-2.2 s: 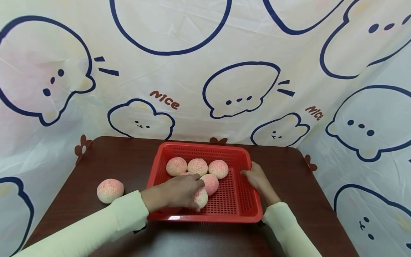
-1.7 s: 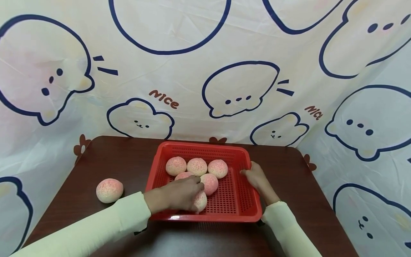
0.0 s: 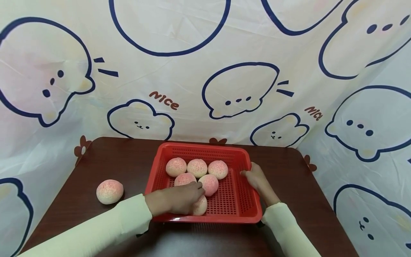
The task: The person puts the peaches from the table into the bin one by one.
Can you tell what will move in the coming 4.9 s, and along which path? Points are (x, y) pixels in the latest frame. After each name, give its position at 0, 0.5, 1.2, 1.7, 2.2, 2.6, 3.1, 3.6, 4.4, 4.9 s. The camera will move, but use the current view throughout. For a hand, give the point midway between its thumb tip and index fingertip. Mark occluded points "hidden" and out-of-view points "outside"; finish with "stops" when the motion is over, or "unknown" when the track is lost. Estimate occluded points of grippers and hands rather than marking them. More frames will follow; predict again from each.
pink and cream peach: (110, 191) (110, 191) (110, 191) (110, 191) (110, 191) (112, 191) (112, 192) (112, 192) (120, 183) (125, 174)
left hand: (195, 202) (186, 185) (142, 168) (124, 175) (119, 193) (113, 197) (111, 195) (112, 195) (122, 186) (128, 176)

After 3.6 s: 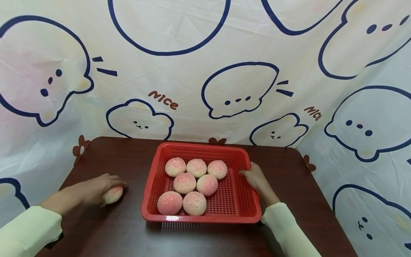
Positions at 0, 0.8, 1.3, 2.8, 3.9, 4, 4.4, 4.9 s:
pink and cream peach: (111, 192) (119, 183) (124, 175) (144, 164) (165, 161) (166, 161) (172, 163) (182, 166)
left hand: (111, 195) (121, 186) (127, 176) (147, 164) (165, 163) (166, 163) (171, 164) (182, 167)

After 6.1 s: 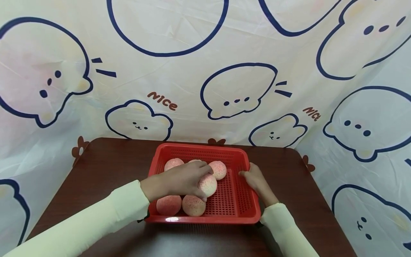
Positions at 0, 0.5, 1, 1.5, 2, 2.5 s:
pink and cream peach: (206, 185) (213, 194) (217, 200) (217, 205) stops
left hand: (207, 187) (213, 196) (217, 202) (220, 206) stops

